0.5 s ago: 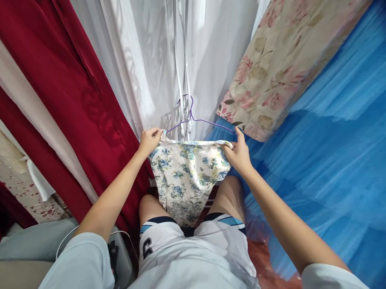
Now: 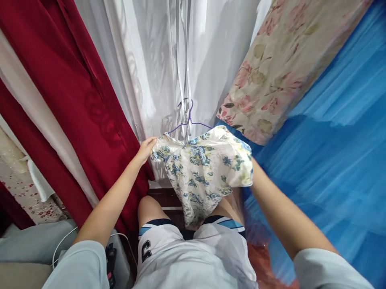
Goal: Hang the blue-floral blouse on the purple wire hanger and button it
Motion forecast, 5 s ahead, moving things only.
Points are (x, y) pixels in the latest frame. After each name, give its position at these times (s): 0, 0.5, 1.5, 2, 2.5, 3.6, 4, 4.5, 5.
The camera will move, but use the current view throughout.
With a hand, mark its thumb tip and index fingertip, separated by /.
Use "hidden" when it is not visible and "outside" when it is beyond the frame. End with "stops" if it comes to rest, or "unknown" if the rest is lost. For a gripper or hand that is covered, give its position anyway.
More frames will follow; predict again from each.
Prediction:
blue-floral white blouse: (199, 169) (188, 172) hidden hidden (186, 175) (195, 169) (188, 166) (188, 176) (183, 162)
purple wire hanger: (192, 131) (190, 130) hidden hidden hidden (180, 132) stops
left hand: (158, 139)/(159, 139) (143, 143)/(146, 143) unknown

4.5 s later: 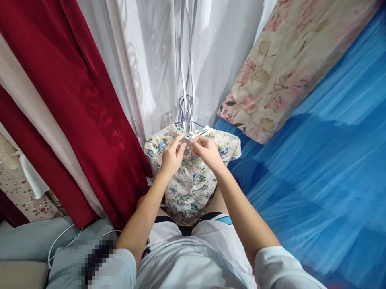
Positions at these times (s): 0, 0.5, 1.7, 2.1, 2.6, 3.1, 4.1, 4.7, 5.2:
blue-floral white blouse: (190, 175) (184, 160) (217, 203) (221, 168) (199, 167) (186, 166) (194, 169) (178, 184) (164, 197)
purple wire hanger: (187, 128) (187, 128) (187, 128) (187, 128) (187, 128) (183, 126) (188, 125) (191, 144) (193, 158)
left hand: (186, 148)/(187, 143) (142, 128)/(144, 131) (207, 193)/(206, 193) (212, 189)/(207, 180) (170, 173)/(174, 174) (143, 140)/(145, 140) (164, 135)/(164, 136) unknown
right hand: (191, 142)/(192, 148) (188, 159)/(191, 163) (221, 176)/(220, 178) (222, 123)/(223, 123) (207, 132)/(208, 135) (207, 131)/(208, 133) (235, 122)/(233, 129) (184, 192)/(179, 169) (221, 181)/(226, 159)

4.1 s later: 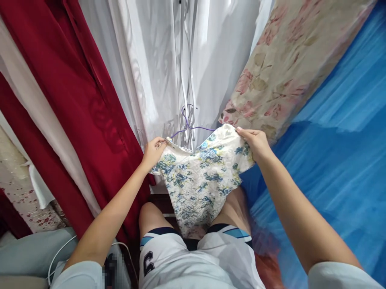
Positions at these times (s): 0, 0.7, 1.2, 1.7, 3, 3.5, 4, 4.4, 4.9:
blue-floral white blouse: (198, 177) (182, 192) (168, 206) (189, 173) (202, 175) (195, 173) (198, 180) (198, 173) (202, 189)
purple wire hanger: (190, 136) (193, 153) (195, 167) (197, 125) (199, 138) stops
right hand: (236, 129)/(235, 135) (188, 201)/(182, 177) (226, 189)/(229, 167) (222, 147)/(231, 130) (197, 209)/(202, 217) (200, 151)/(207, 160) (203, 149)/(206, 154) (198, 161)/(202, 167) (219, 178)/(221, 186)

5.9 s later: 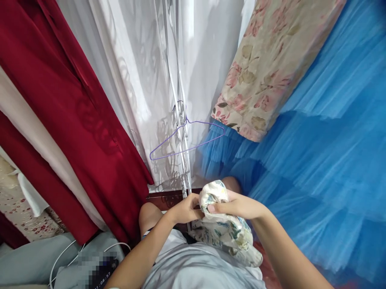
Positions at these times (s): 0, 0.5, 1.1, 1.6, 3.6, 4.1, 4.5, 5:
blue-floral white blouse: (224, 225) (197, 197) (179, 181) (189, 176) hidden hidden (180, 179) (183, 170)
purple wire hanger: (188, 136) (188, 136) (189, 135) (190, 133) hidden hidden hidden (177, 137)
left hand: (214, 220)/(215, 209) (162, 185)/(162, 186) (164, 142)/(166, 139) (165, 142)/(166, 141) unknown
right hand: (212, 209)/(211, 210) (209, 183)/(203, 178) (205, 156)/(199, 151) (219, 143)/(218, 133) (244, 262)/(200, 212) (211, 224)/(194, 217) (195, 190)/(195, 190) (186, 192)/(192, 201)

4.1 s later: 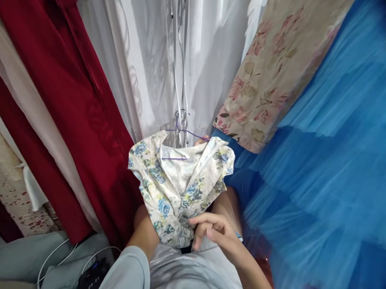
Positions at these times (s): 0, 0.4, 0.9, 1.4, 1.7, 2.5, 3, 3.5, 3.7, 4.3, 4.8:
blue-floral white blouse: hidden (178, 185) (181, 177) (181, 177) (180, 175) (179, 171) (192, 189) (205, 216) (210, 193) (193, 183) (179, 176)
right hand: (204, 232)/(189, 224) (191, 197)/(191, 198) (183, 199)/(188, 209) (180, 149)/(182, 157) (182, 141)/(182, 146) (176, 173)/(180, 176) (183, 199)/(182, 196) (211, 201)/(206, 198) (225, 164)/(228, 168) (201, 145)/(195, 141) (200, 145)/(199, 144)

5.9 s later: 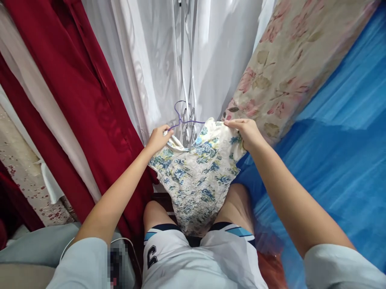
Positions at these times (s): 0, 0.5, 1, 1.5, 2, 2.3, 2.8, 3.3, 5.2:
blue-floral white blouse: (198, 173) (156, 225) (194, 179) (192, 174) (192, 179) (192, 179) (195, 179) (195, 172) (225, 185)
purple wire hanger: (185, 131) (141, 183) (210, 142) (198, 132) (194, 139) stops
left hand: (173, 132)/(171, 135) (161, 150)/(168, 168) (162, 161)/(176, 158) (172, 179)/(168, 173) (169, 191)/(168, 189) (171, 197)/(171, 195) (179, 198)/(164, 192) (204, 203)/(208, 205) (226, 167)/(226, 170)
right hand: (222, 122)/(225, 127) (196, 198)/(196, 164) (230, 171)/(236, 156) (223, 152)/(227, 130) (227, 161)/(223, 136) (212, 181)/(212, 177) (200, 193)/(204, 204) (203, 154)/(205, 160) (224, 187)/(216, 192)

